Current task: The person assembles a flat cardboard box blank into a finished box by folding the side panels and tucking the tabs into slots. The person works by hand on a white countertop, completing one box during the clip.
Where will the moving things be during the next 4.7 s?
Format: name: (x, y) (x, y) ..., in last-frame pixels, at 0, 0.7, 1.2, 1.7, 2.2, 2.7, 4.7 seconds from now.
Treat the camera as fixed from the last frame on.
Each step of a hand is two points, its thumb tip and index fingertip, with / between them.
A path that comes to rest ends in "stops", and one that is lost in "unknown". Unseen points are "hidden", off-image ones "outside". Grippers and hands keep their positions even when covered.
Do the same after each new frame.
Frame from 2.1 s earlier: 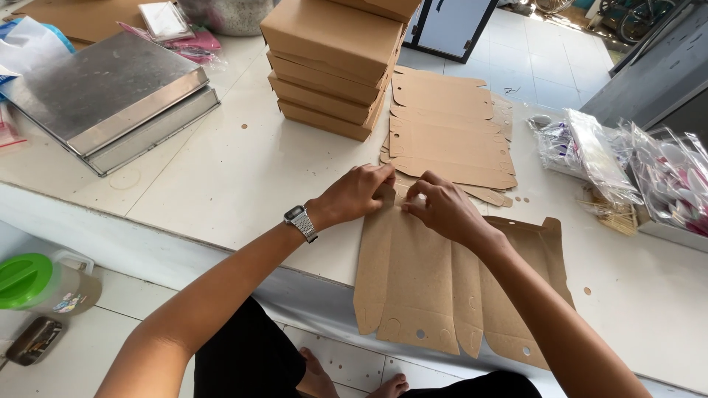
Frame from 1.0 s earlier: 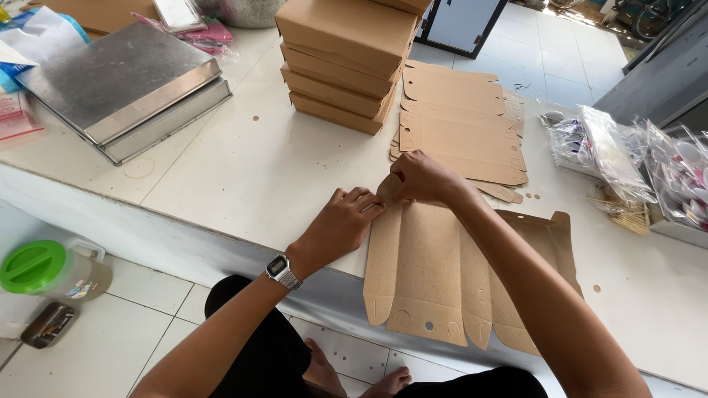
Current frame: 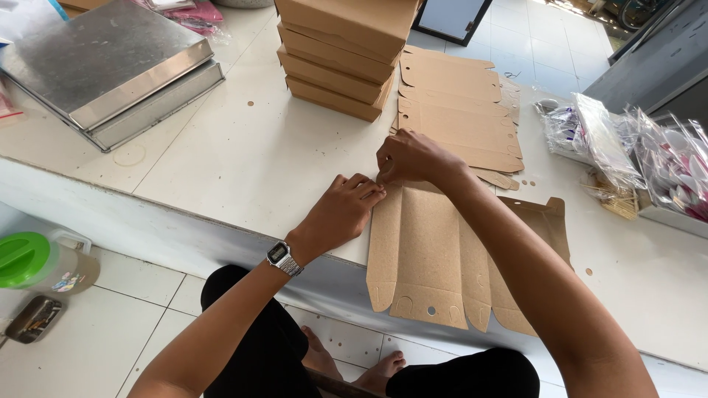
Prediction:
brown cardboard box blank: (475, 256) (476, 256) (476, 256) (478, 257) (470, 247) (475, 236) (456, 224)
left hand: (365, 206)/(382, 198) (364, 206)/(383, 198) (367, 196)/(376, 195) (370, 211)/(386, 193) (382, 193)/(378, 181) (390, 173)/(383, 177) (388, 284)/(391, 245)
right hand: (387, 179)/(381, 172) (385, 174)/(383, 168) (376, 236)/(381, 184) (437, 219)/(422, 200) (665, 280)/(653, 273) (620, 266)/(603, 268) unknown

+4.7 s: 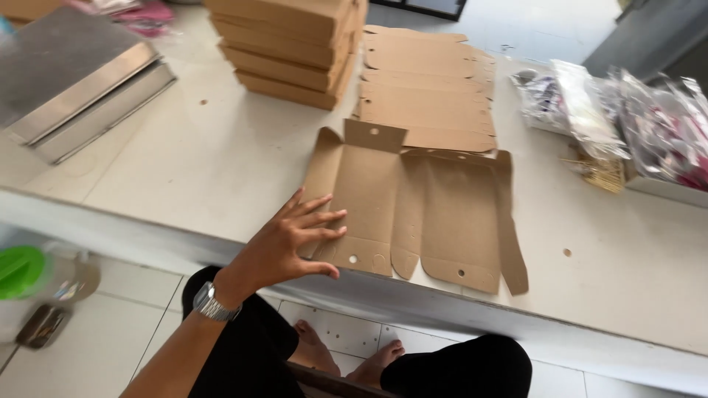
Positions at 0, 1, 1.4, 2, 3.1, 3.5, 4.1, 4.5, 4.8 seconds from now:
brown cardboard box blank: (409, 210) (404, 211) (402, 211) (400, 213) (375, 248) (387, 257) (397, 227) (387, 232) (386, 227)
left hand: (340, 278)/(343, 237) (473, 311)/(477, 289) (471, 310)/(487, 294) (473, 299)/(490, 293) (278, 268)/(264, 237) (323, 276)/(311, 225) (354, 170)/(382, 155) (428, 249)/(456, 227) (451, 262)/(474, 233)

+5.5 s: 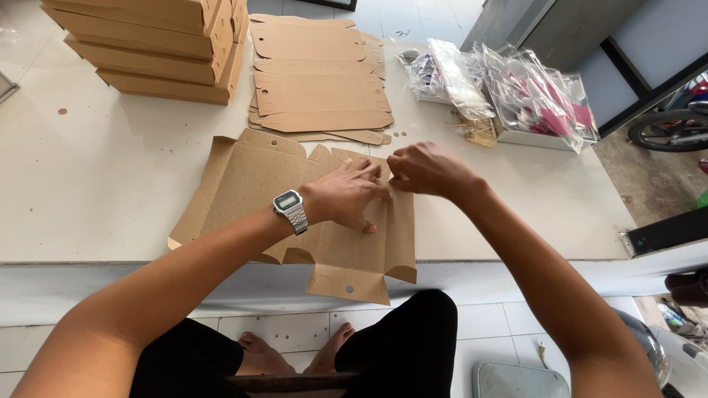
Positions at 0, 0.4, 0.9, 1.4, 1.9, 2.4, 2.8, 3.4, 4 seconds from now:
left hand: (373, 233)/(389, 201) (372, 232)/(390, 203) (372, 231)/(382, 202) (389, 223)/(393, 201) (377, 176)/(381, 148) (341, 176)/(347, 154) (336, 176)/(342, 151) (320, 181)/(340, 149) (329, 171)/(337, 155)
right hand: (397, 182)/(396, 176) (407, 181)/(405, 177) (396, 222)/(395, 196) (408, 190)/(411, 177) (406, 192)/(409, 186) (395, 183)/(397, 181) (371, 176)/(366, 154) (367, 178)/(364, 161) (370, 173)/(358, 155)

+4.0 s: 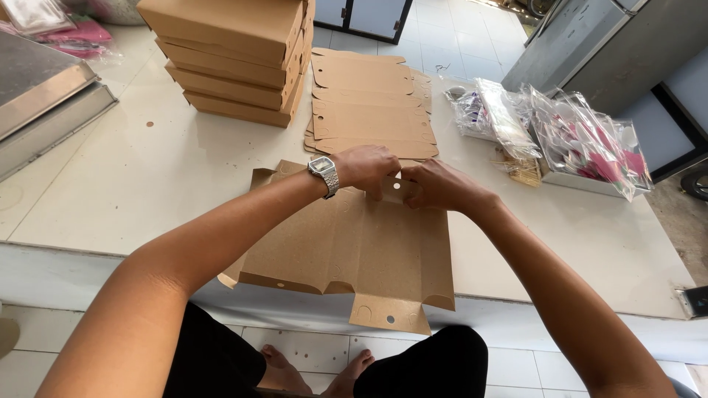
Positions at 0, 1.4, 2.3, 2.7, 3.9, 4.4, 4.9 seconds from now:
brown cardboard box blank: (347, 239) (339, 234) (339, 243) (354, 238) (395, 248) (395, 248) (401, 251)
left hand: (372, 196)/(380, 181) (385, 224)/(382, 204) (383, 215)/(385, 206) (373, 203)/(383, 187) (366, 198)/(366, 182) (366, 198)/(366, 182) (372, 200)/(372, 195)
right hand: (412, 201)/(401, 183) (404, 223)/(407, 219) (406, 216)/(408, 215) (421, 212)/(420, 209) (382, 195)/(379, 189) (383, 194)/(380, 185) (382, 209)/(387, 202)

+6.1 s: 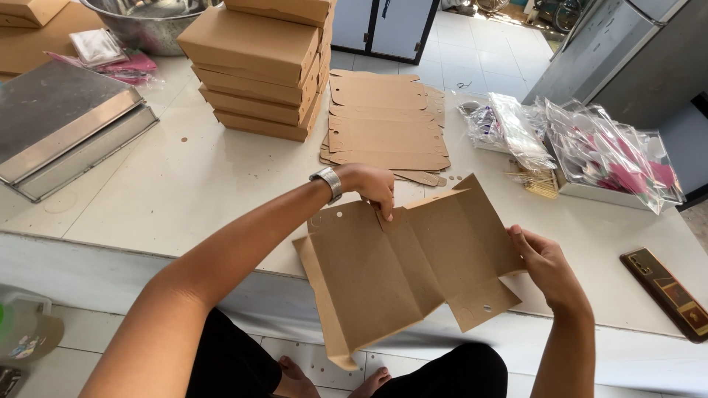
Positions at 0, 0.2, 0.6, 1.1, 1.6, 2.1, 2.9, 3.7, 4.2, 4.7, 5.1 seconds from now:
brown cardboard box blank: (412, 263) (410, 258) (401, 263) (405, 238) (415, 262) (416, 266) (419, 272) (421, 271) (417, 276) stops
left hand: (390, 220)/(380, 205) (395, 214)/(391, 210) (393, 208)/(379, 212) (341, 194)/(344, 176) (356, 198)/(366, 186) (353, 205)/(360, 194) (367, 203)/(366, 205) (348, 221)/(349, 215) (359, 234)/(361, 222) (361, 239)/(363, 230) (367, 240)/(371, 227)
right hand: (516, 225)/(492, 235) (510, 221)/(488, 230) (487, 227)/(480, 240) (500, 223)/(494, 225) (401, 201)/(391, 184) (386, 209)/(379, 201) (392, 208)/(390, 201) (390, 220)/(390, 218) (387, 239)/(378, 216) (377, 258)/(378, 229) (379, 253)/(380, 227)

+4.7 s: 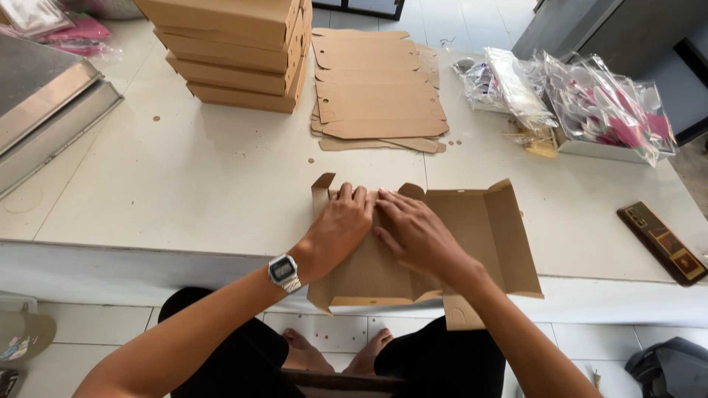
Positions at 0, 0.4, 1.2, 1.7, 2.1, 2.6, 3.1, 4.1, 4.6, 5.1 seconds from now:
brown cardboard box blank: (420, 249) (419, 248) (419, 250) (419, 250) (420, 251) (399, 241) (380, 217) (358, 215) (361, 215) (393, 205)
left hand: (358, 215)/(358, 205) (364, 216)/(367, 202) (378, 222)/(379, 210) (381, 217)/(378, 209) (366, 219)/(385, 194) (318, 197)/(331, 182) (360, 288)/(378, 272) (416, 245)/(416, 242) (430, 264)/(438, 237) (454, 250)/(458, 244)
right hand: (377, 234)/(376, 204) (380, 228)/(378, 201) (388, 234)/(382, 211) (387, 230)/(380, 197) (388, 238)/(386, 203) (529, 321)/(518, 283) (480, 275)/(481, 267) (469, 271)/(460, 266) (468, 262)/(460, 248) (455, 253)/(485, 234)

